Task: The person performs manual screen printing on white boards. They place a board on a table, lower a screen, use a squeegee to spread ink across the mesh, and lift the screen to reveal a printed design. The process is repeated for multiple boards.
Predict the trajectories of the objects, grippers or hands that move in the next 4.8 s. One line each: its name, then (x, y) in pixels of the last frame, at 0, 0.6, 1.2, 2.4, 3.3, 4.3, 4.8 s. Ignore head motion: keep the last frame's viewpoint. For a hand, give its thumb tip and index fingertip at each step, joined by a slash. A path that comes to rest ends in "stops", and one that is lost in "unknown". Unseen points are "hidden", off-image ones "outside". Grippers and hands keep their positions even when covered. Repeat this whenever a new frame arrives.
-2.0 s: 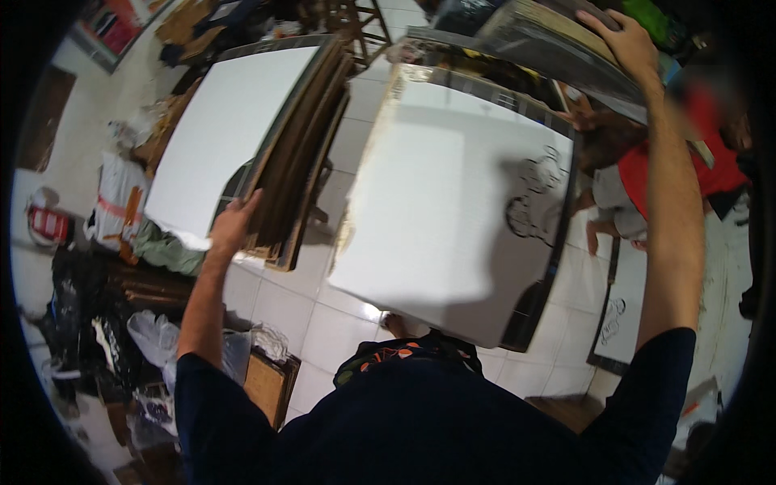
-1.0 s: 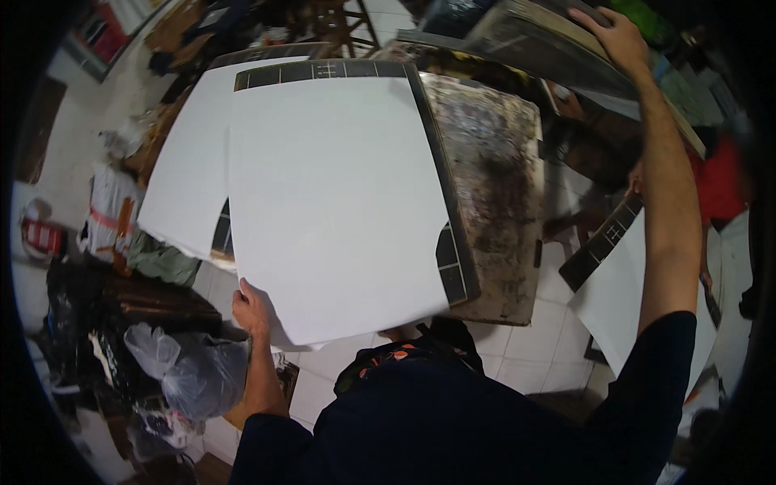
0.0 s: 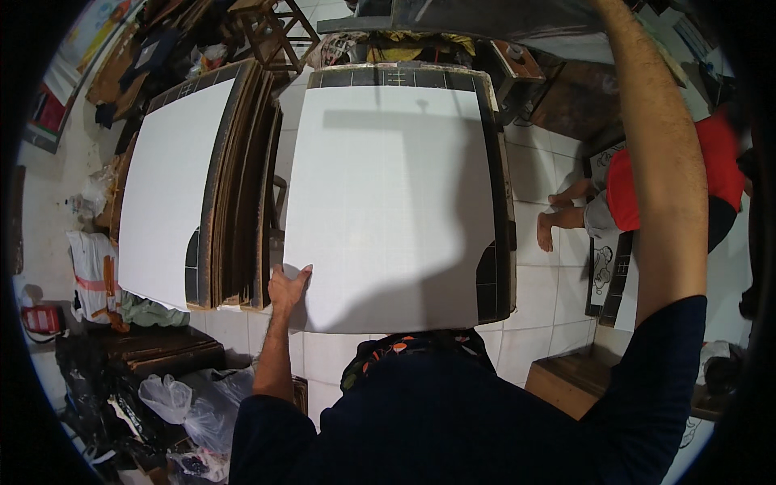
hinged wooden printing screen: (533, 22) (536, 90) (481, 166) stops
ink squeegee: hidden (509, 42) (463, 210) (446, 107) (458, 119) (473, 186) (466, 172)
left hand: (311, 269)/(280, 270) (376, 196)/(360, 175) (404, 255)/(377, 240) (410, 271)/(383, 232) (403, 271)/(374, 236) (404, 258)/(386, 221) (412, 265)/(389, 225)
right hand: outside (494, 57)/(528, 38) (454, 215)/(460, 204) (443, 114)/(440, 102) (457, 124)/(452, 115) (466, 187)/(472, 181) (459, 176)/(463, 168)

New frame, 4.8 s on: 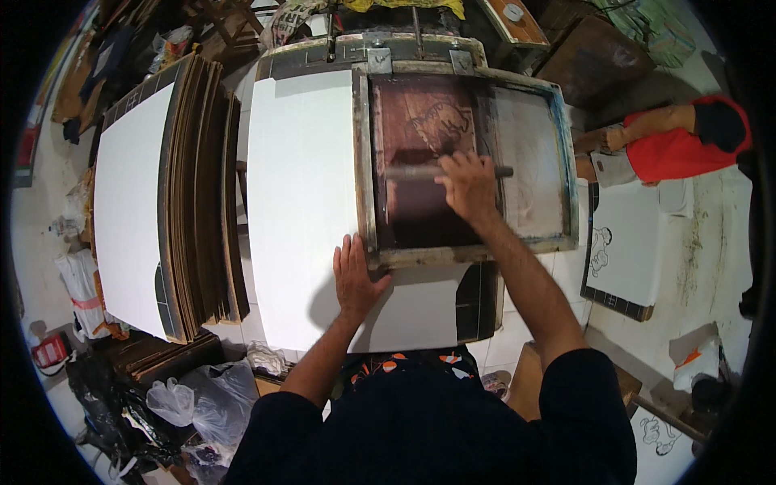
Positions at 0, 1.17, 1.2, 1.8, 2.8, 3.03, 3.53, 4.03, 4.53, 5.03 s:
hinged wooden printing screen: (464, 164) (464, 164) (464, 164) (469, 162) (463, 162) (465, 165) (514, 121) (529, 56) outside outside
ink squeegee: (449, 172) (440, 174) (441, 189) (449, 221) (443, 136) (445, 253) (537, 123) (562, 34) outside hidden
board with white fabric: (136, 206) (136, 206) (136, 206) (136, 206) (136, 206) (136, 206) (136, 206) (136, 200) (143, 231) (233, 237)
left hand: (388, 275)/(358, 237) (387, 281)/(357, 243) (386, 280)/(357, 242) (384, 265)/(353, 228) (378, 275)/(352, 235) (379, 270)/(354, 230) (341, 211)/(260, 140) (181, 305)/(172, 293) (202, 320)/(201, 292) (189, 363)/(193, 372)
right hand: (440, 178)/(445, 169) (440, 178)/(436, 165) (442, 194)/(437, 181) (446, 227)/(444, 211) (441, 143)/(440, 129) (454, 259)/(446, 241) (476, 140)/(543, 84) unknown

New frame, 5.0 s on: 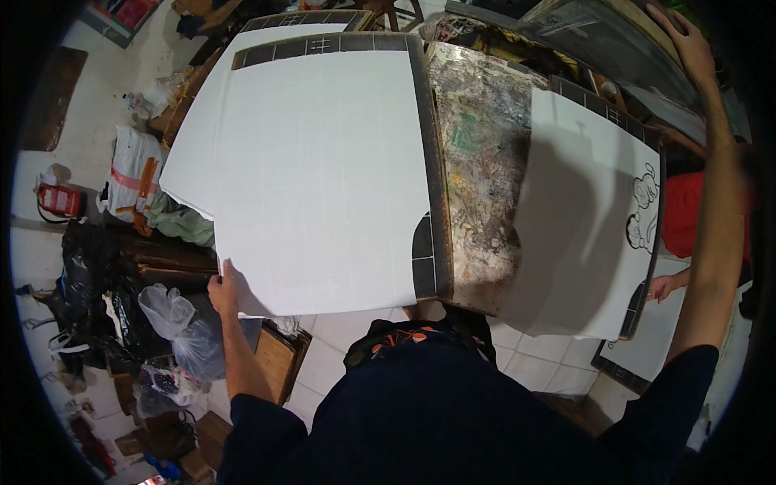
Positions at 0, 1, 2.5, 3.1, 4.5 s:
hinged wooden printing screen: (600, 61) (638, 86) (557, 180) stops
ink squeegee: (661, 18) hidden (535, 216) (546, 117) (528, 231)
board with white fabric: (327, 176) (464, 197) stops
left hand: (228, 264)/(221, 279) (364, 252)/(335, 248) (479, 248)/(466, 200) (470, 260)/(459, 209) (473, 241)/(462, 198)
right hand: (649, 8)/(666, 18) outside/(660, 9) (526, 218)/(534, 210) (540, 122)/(545, 113) (527, 242)/(529, 226)

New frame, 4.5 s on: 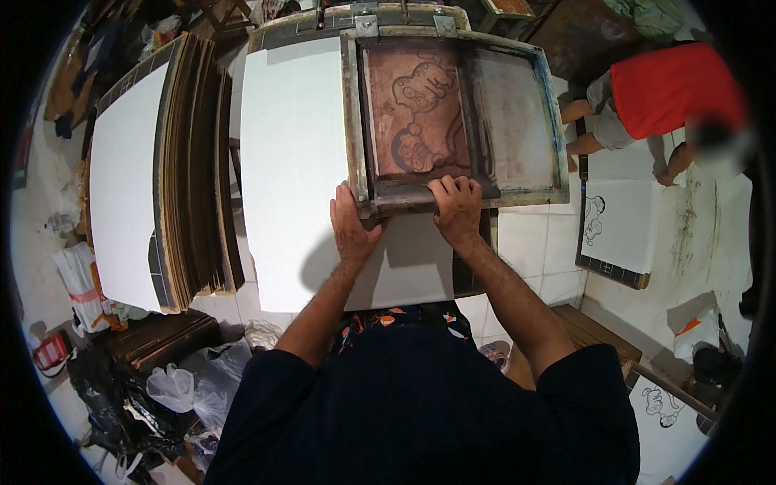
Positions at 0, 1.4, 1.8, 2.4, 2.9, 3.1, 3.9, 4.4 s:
hinged wooden printing screen: (455, 119) (449, 117) (478, 96) outside outside outside outside outside
ink squeegee: (434, 192) (435, 150) (483, 154) hidden hidden hidden hidden hidden
board with white fabric: (127, 182) (127, 182) (127, 182) (132, 187) (134, 203) (149, 216) (243, 219) (284, 202)
left hand: (380, 221)/(345, 186) (372, 227)/(343, 191) (392, 193)/(316, 134) (177, 268)/(168, 255) (170, 274)/(159, 241) (216, 280)/(200, 245) (181, 332)/(191, 339) (210, 315)/(208, 323)
right hand: (438, 202)/(432, 186) (442, 153)/(433, 140) (446, 163)/(478, 132) unknown

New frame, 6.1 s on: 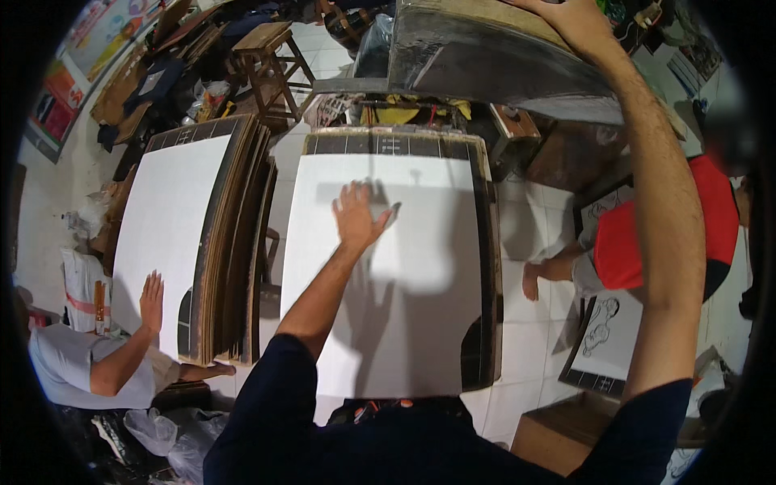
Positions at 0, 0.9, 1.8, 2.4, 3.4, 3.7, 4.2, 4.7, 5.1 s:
hinged wooden printing screen: (515, 61) hidden (472, 237) stops
ink squeegee: hidden hidden (451, 287) (450, 215) (443, 182) (451, 281) (455, 280) (456, 250) (446, 173)
left hand: (372, 229)/(345, 202) (423, 157)/(406, 135) (395, 309)/(393, 313) (405, 331)/(375, 293) (404, 335)/(374, 296) (407, 324)/(376, 290) (401, 317)/(374, 284) (402, 321)/(374, 287) (401, 325)/(371, 290)

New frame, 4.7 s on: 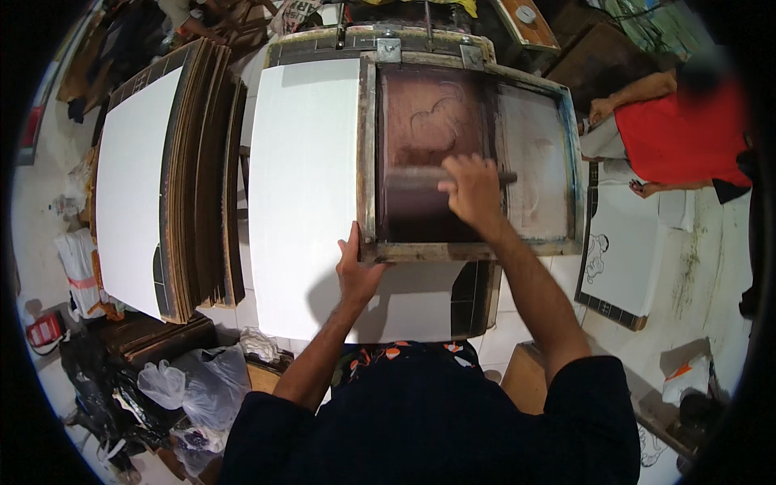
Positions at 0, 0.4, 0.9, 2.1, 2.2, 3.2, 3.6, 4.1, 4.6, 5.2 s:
hinged wooden printing screen: (468, 158) (467, 156) (482, 151) outside outside outside outside outside outside outside
ink squeegee: (451, 177) (441, 81) (460, 243) outside outside hidden hidden hidden hidden hidden
board with white fabric: (137, 188) (137, 188) (137, 188) (149, 203) (153, 201) (312, 203) (378, 189) (375, 187) (374, 181) (372, 180)
left hand: (387, 258)/(352, 220) (386, 262)/(350, 223) (395, 258)/(348, 202) (203, 293)/(190, 258) (216, 291)/(203, 256) (223, 313)/(229, 322) (280, 283)/(263, 288) (276, 279)/(254, 281) (281, 272)/(265, 274) (404, 95)/(376, 65)
right hand: (442, 180)/(447, 166) (438, 90)/(442, 76) (441, 251)/(460, 231) unknown

